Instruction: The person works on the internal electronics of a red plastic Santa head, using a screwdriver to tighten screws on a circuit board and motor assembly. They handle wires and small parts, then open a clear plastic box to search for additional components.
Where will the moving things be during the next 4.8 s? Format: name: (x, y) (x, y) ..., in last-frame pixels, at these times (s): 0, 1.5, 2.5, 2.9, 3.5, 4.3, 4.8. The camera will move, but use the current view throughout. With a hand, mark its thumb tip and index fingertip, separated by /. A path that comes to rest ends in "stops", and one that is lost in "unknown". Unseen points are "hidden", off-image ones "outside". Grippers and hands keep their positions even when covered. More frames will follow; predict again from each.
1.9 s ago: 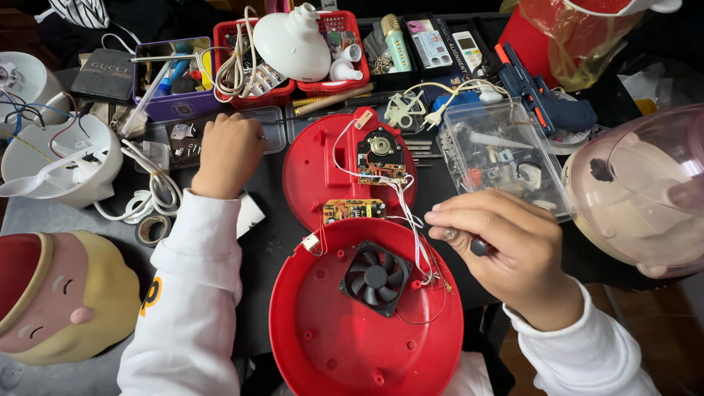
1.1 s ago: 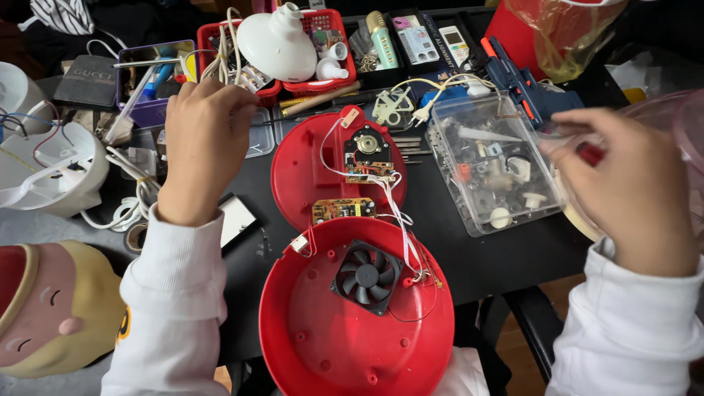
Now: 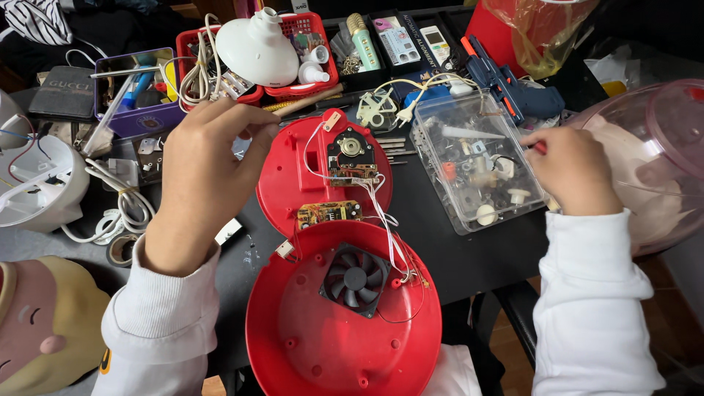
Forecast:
red-handled screwdriver: (543, 148) (508, 217) (533, 163) (524, 182) (511, 182) (509, 179) (571, 184)
clear plastic box lid: (480, 157) (449, 141) (284, 121) (257, 90) (234, 75) (245, 80) (249, 82)
small orange plastic part: (449, 171) (449, 171) (449, 171) (449, 171) (449, 171) (451, 173) (501, 193)
left hand: (268, 128)/(274, 122) (317, 156)/(318, 134) (202, 107)/(214, 111) (172, 96)/(186, 97) (145, 91)/(160, 94) (155, 91)/(170, 88) (159, 92)/(174, 90)
right hand: (531, 153)/(521, 144) (425, 214)/(438, 223) (491, 162)/(485, 164) (475, 180)/(457, 181) (464, 182)/(462, 187) (451, 184)/(453, 171) (497, 196)/(503, 200)

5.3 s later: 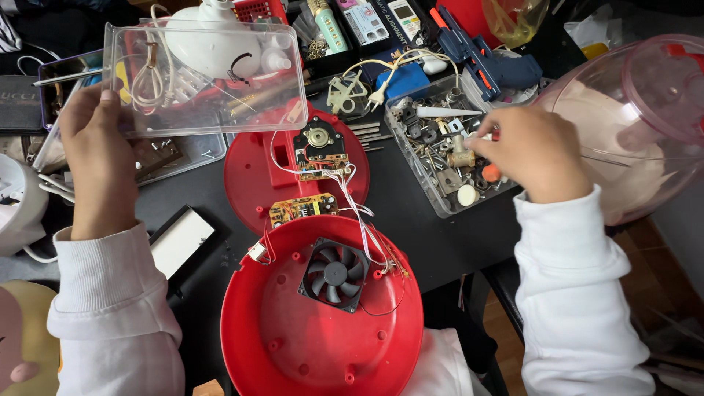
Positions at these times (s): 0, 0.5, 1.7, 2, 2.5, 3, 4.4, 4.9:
red-handled screwdriver: (544, 146) (488, 159) (476, 127) (479, 124) (501, 114) (473, 127) (499, 146) (497, 152)
clear plastic box lid: (207, 78) (210, 79) (218, 82) (220, 85) (225, 86) (221, 82) (225, 84) (227, 84)
left hand: (108, 94)/(125, 89) (112, 95)/(130, 91) (119, 94)/(139, 90) (124, 96)/(142, 88) (130, 96)/(149, 98) (124, 93)/(143, 93) (130, 94)/(149, 96) (131, 96)/(152, 96)
right hand: (468, 141)/(480, 147) (434, 162)/(429, 161) (444, 126)/(433, 133) (450, 120)/(445, 124) (467, 103)/(470, 113) (424, 128)/(422, 118) (445, 150)/(433, 144) (440, 161)/(432, 153)

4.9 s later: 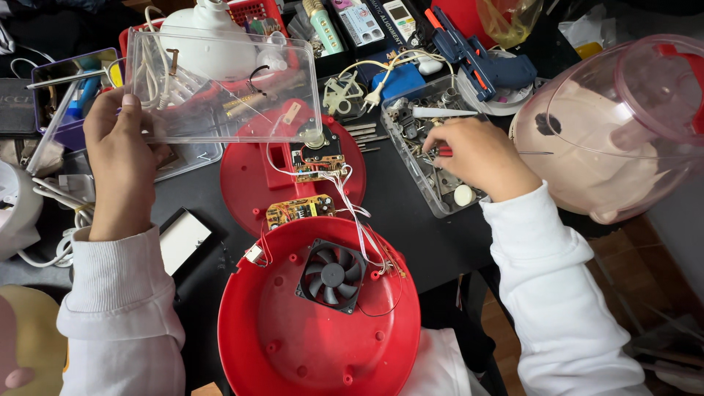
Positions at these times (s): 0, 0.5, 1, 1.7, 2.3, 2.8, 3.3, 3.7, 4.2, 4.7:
red-handled screwdriver: (493, 152) (488, 163) (482, 165) (488, 164) (483, 164) (494, 129) (500, 118) (498, 120) (495, 120) (478, 153)
right hand: (437, 161)/(429, 153) (434, 184)/(429, 179) (441, 182)/(429, 186) (441, 187)/(433, 185) (440, 175)/(435, 185) (449, 144)/(452, 145) (462, 132)/(456, 120) (458, 134)/(448, 111) (452, 132)/(448, 119) (442, 162)/(431, 166)

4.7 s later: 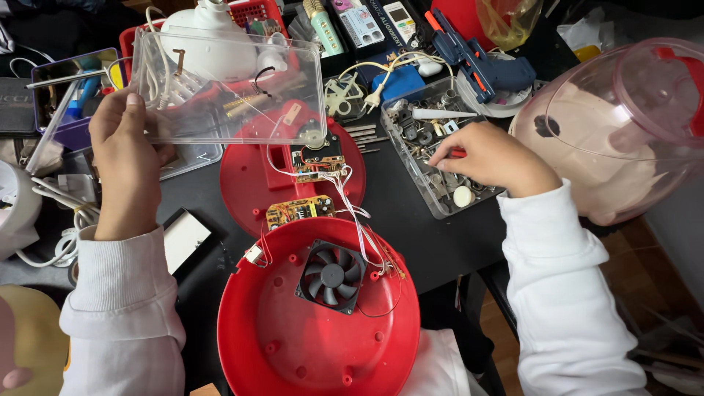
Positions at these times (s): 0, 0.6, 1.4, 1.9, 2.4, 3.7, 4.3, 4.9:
red-handled screwdriver: (479, 155) (515, 133) (531, 154) (532, 154) (549, 153) (501, 159) stops
beige cylindrical valve part: (457, 160) (457, 160) (457, 160) (460, 159) (473, 162) hidden hidden hidden
right hand: (443, 164)/(432, 167) (481, 137)/(476, 126) (448, 163)/(468, 158) (475, 165)/(469, 155) (498, 157)/(480, 152) (453, 171)/(435, 151) (445, 162)/(445, 171) (452, 152)/(445, 140)

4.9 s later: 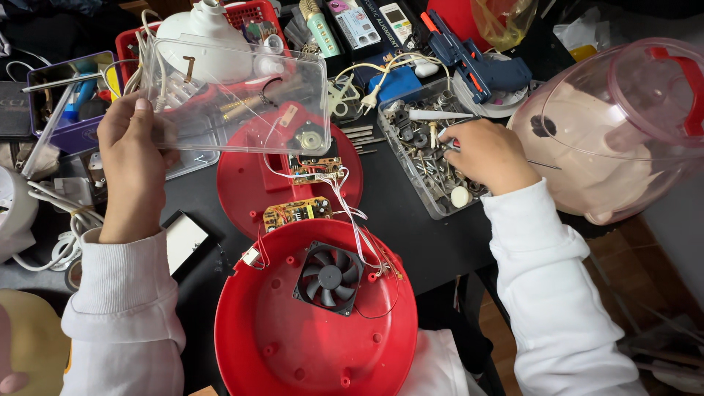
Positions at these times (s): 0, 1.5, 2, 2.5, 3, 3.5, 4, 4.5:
red-handled screwdriver: (500, 156) (475, 162) (483, 154) (478, 161) (523, 145) (532, 152) (494, 151) (518, 134)
beige cylindrical valve part: hidden hidden hidden hidden (468, 167) (465, 164) (447, 169) (431, 156)
right hand: (450, 153)/(443, 141) (427, 175)/(417, 168) (440, 153)/(425, 157) (432, 175)/(422, 176) (474, 137)/(462, 133) (464, 152)/(466, 141) (444, 156)/(440, 139) (482, 137)/(481, 130)

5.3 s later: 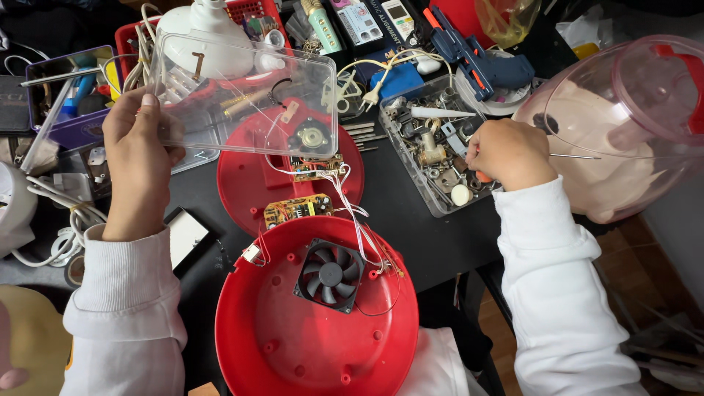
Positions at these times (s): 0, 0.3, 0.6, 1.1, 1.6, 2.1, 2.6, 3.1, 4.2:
red-handled screwdriver: (535, 153) (511, 145) (500, 114) (504, 126) (498, 129) (537, 152) (497, 153) (510, 147) (484, 165)
beige cylindrical valve part: (432, 154) (432, 154) (432, 154) (432, 154) (432, 154) (432, 154) (432, 154) (446, 142) hidden
right hand: (492, 162)/(469, 175) (469, 147)/(472, 155) (470, 115)/(471, 136) (469, 128)/(468, 144) (460, 135)/(457, 138) (466, 147)/(477, 154) (442, 164)/(435, 150) (453, 147)/(444, 148) (438, 163)/(446, 173)

